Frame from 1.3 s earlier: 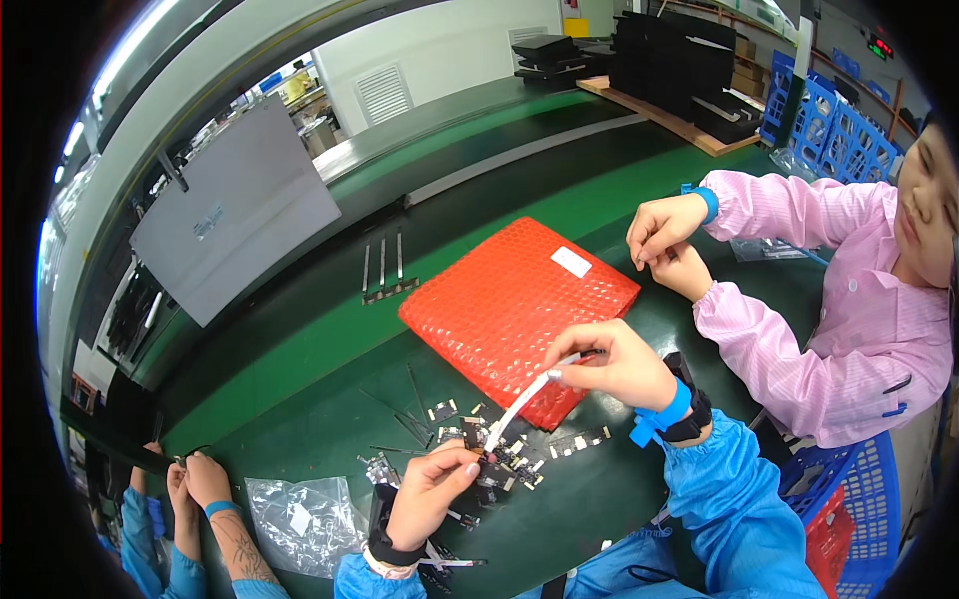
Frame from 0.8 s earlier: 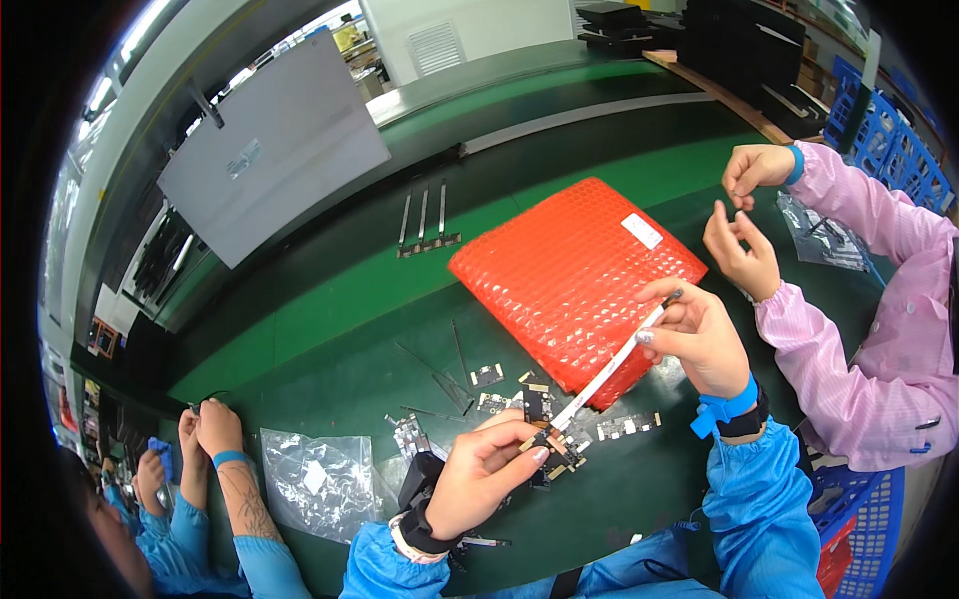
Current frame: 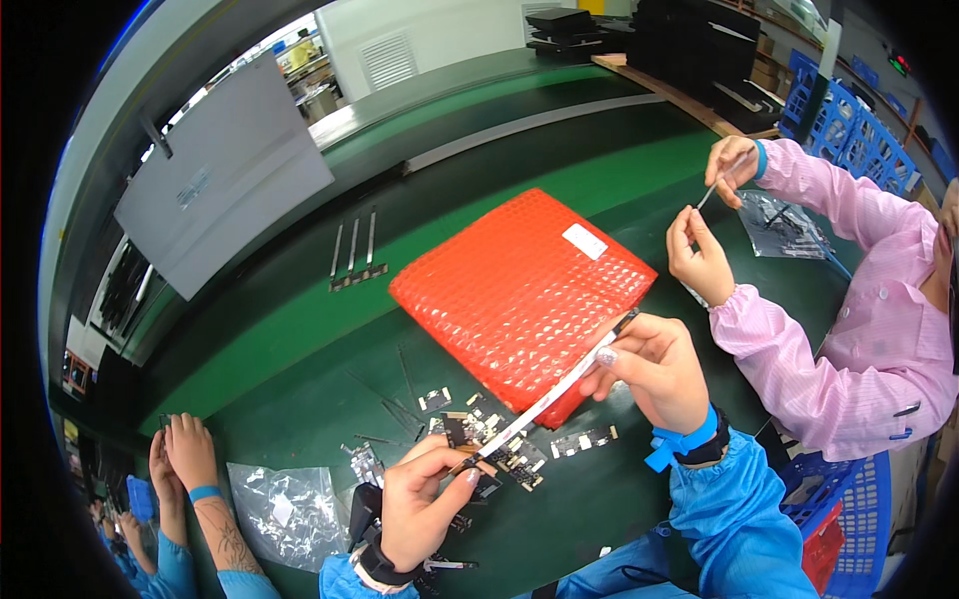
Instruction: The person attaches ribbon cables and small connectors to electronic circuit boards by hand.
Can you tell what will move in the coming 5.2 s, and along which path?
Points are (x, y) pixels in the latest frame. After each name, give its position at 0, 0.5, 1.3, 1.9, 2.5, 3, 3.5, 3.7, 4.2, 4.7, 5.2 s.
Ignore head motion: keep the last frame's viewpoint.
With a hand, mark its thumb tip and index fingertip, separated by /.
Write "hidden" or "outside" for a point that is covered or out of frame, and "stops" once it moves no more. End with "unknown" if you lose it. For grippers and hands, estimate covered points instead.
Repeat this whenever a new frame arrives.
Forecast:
white and black ribbon cable: (556, 392) (560, 391) (557, 397) (515, 346) (503, 326) (526, 332) (612, 372) (628, 379) stops
small black circuit board: (466, 460) (464, 457) (479, 470) (465, 408) (490, 421) (500, 413) (520, 451) (515, 425) (514, 428) (504, 427) (503, 428)
left hand: (475, 478)/(482, 469) (473, 476)/(485, 466) (485, 495)/(497, 477) (457, 422)/(467, 405) (484, 430)/(494, 410) (490, 430)/(501, 413) (509, 443)/(531, 414) (499, 448)/(500, 402) (510, 450)/(519, 435) stops
right hand: (604, 356)/(587, 342) (604, 363)/(589, 352) (610, 347)/(596, 341) (517, 421)/(505, 392) (529, 437)/(530, 418) (541, 417)/(540, 400) (569, 411)/(552, 393) (578, 414)/(566, 397) (574, 415)/(562, 398) (570, 420)/(557, 402) (567, 424)/(554, 405)

